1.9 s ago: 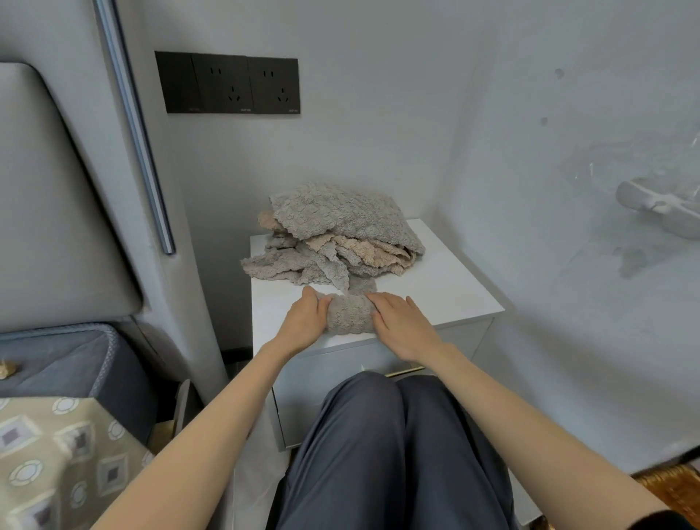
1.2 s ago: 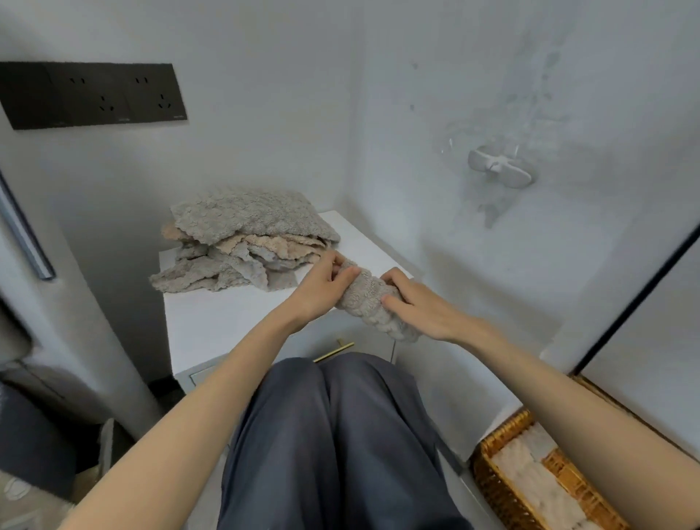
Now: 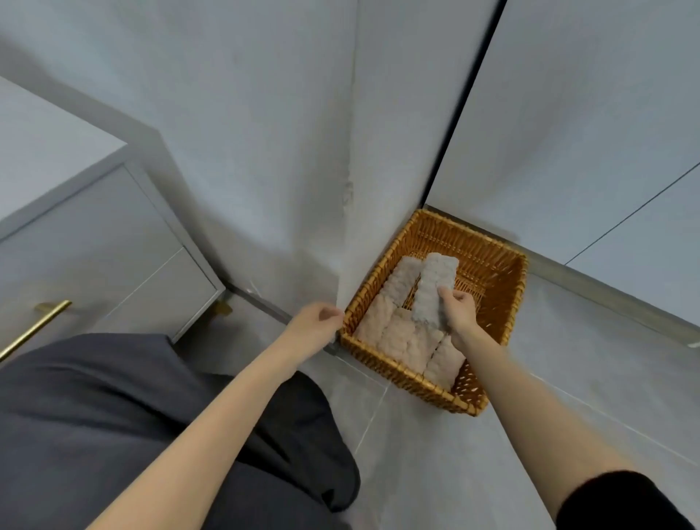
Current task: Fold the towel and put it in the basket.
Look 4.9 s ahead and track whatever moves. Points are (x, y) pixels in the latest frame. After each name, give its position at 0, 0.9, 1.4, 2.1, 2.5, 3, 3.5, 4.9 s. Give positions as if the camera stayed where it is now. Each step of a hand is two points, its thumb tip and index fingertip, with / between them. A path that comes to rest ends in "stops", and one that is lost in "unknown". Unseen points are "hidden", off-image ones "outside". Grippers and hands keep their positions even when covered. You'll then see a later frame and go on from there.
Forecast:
left hand: (341, 312)/(346, 309) (378, 324)/(388, 321) (375, 326)/(384, 325) (370, 311)/(381, 307) (338, 284)/(350, 277) outside outside unknown
right hand: (439, 289)/(448, 302) (425, 304)/(418, 301) (428, 302)/(436, 278) (405, 294)/(399, 283) (387, 294)/(375, 285) (150, 216)/(118, 205) outside unknown

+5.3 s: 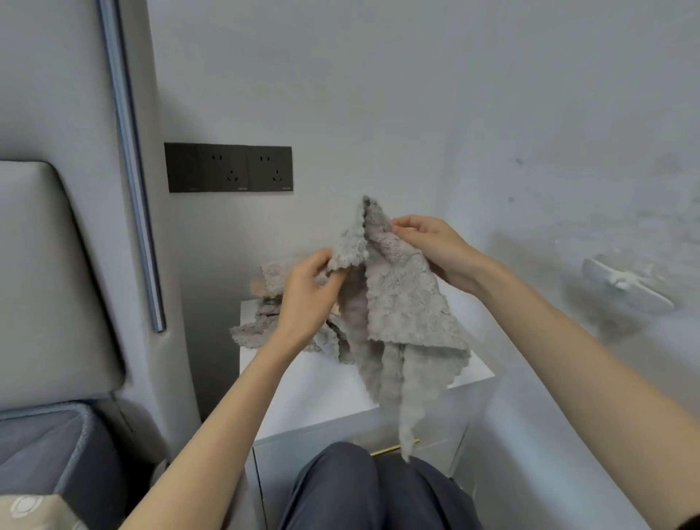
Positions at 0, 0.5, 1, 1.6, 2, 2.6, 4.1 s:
grey textured towel: (396, 306) (359, 376) (339, 361) (360, 343) (359, 361) (359, 370) (389, 375)
left hand: (347, 258)/(354, 255) (313, 309)/(301, 326) (289, 309)/(294, 311) (287, 308)/(301, 295) (295, 328)/(302, 324) (292, 366)/(306, 354) (372, 372)/(370, 344)
right hand: (389, 228)/(385, 228) (369, 349)/(362, 347) (369, 367)/(364, 368) (433, 303)/(421, 299) (416, 340)/(425, 330) (421, 375)/(425, 364) (438, 362)/(426, 338)

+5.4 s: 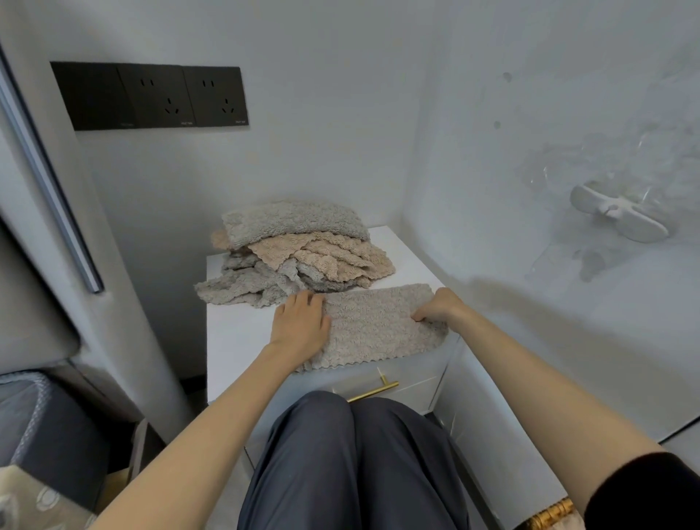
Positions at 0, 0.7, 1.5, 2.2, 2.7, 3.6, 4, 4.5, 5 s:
grey textured towel: (370, 325) (333, 287) (307, 285) (308, 289) (313, 292) (312, 292) (312, 292) (316, 309) (312, 304)
left hand: (328, 308)/(321, 289) (304, 319)/(291, 322) (281, 344)/(270, 320) (303, 373)/(303, 337) (293, 339)/(278, 351) (285, 331)/(268, 360) (297, 341)/(304, 331) (290, 332)/(273, 360) (291, 329)/(269, 356)
right hand: (414, 319)/(423, 313) (371, 214)/(360, 204) (335, 368)/(321, 338) (351, 332)/(342, 330) (350, 324)/(351, 321) (336, 356)/(320, 336) (355, 339)/(336, 323) (353, 325)/(366, 337) (327, 337)/(315, 324)

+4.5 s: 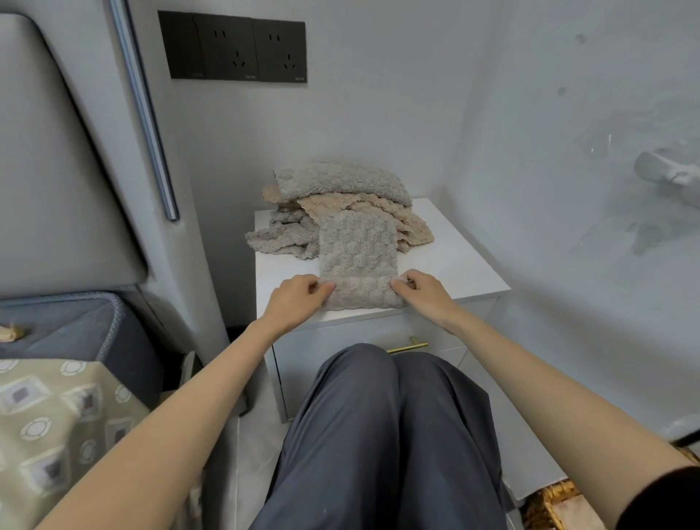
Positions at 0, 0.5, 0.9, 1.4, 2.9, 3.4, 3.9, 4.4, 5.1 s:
grey textured towel: (359, 262) (356, 257) (357, 260) (358, 259) (357, 277) (359, 277) (361, 283) (351, 281) (355, 281)
left hand: (333, 280)/(316, 303) (333, 279)/(313, 299) (331, 278)/(319, 276) (333, 294)/(336, 276) (327, 276)/(326, 271) (335, 295)/(337, 274) (330, 275)/(318, 288) (333, 271)/(314, 275) (330, 271)/(313, 285)
right hand: (392, 280)/(404, 294) (368, 288)/(357, 275) (380, 302)/(371, 282) (395, 292)/(384, 279) (398, 299)/(370, 272) (400, 293)/(377, 274) (397, 276)/(383, 263) (377, 275)/(361, 258) (384, 281)/(382, 261)

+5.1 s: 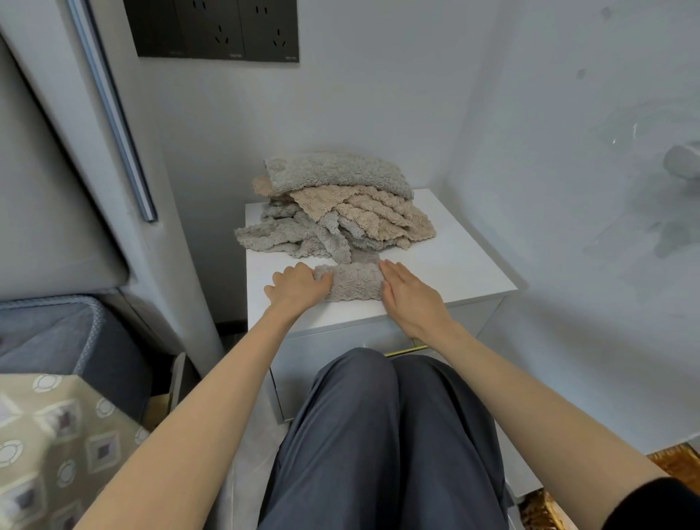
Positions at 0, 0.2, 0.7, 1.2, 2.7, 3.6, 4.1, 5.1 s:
grey textured towel: (353, 282) (356, 280) (402, 276) (520, 366) outside outside outside outside
left hand: (326, 271)/(308, 286) (328, 269)/(313, 277) (397, 255)/(384, 252) (534, 339)/(514, 326) outside outside (655, 528)/(665, 524) (509, 307)/(523, 301)
right hand: (383, 282)/(382, 260) (385, 281)/(382, 261) (427, 271)/(413, 263) (549, 368)/(544, 365) outside outside outside (581, 333)/(565, 320)

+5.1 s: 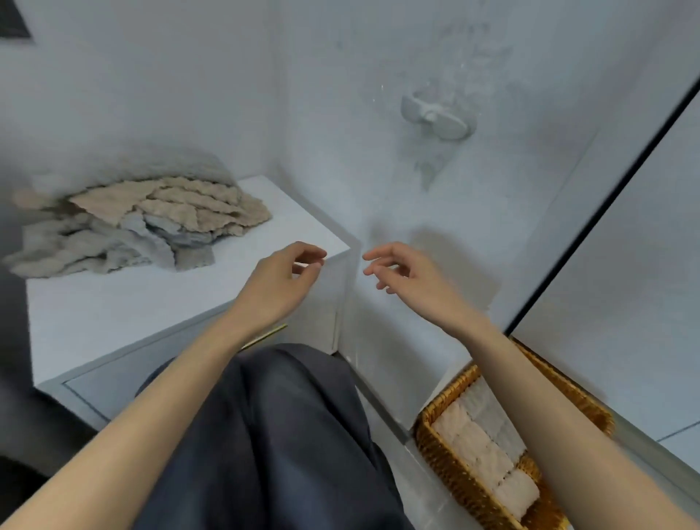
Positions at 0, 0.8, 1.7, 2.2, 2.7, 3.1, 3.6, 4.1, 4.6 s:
grey textured towel: (131, 167) (131, 167) (86, 155) (194, 185) (215, 281) (223, 281) (217, 272) (216, 275) (203, 272)
left hand: (318, 260)/(330, 252) (102, 295)/(112, 308) (112, 284)/(111, 284) (130, 226)/(27, 157) (106, 277)/(108, 278) (150, 289)/(156, 258) (86, 249)/(100, 242) (135, 264)/(121, 277) (103, 257)/(86, 252)
right hand: (376, 265)/(363, 258) (179, 200)/(163, 192) (124, 116)/(123, 119) (137, 85)/(135, 91) (181, 240)/(188, 241) (193, 236)/(209, 234) (244, 229)/(266, 231) (269, 242)/(301, 251) (264, 225)/(278, 224)

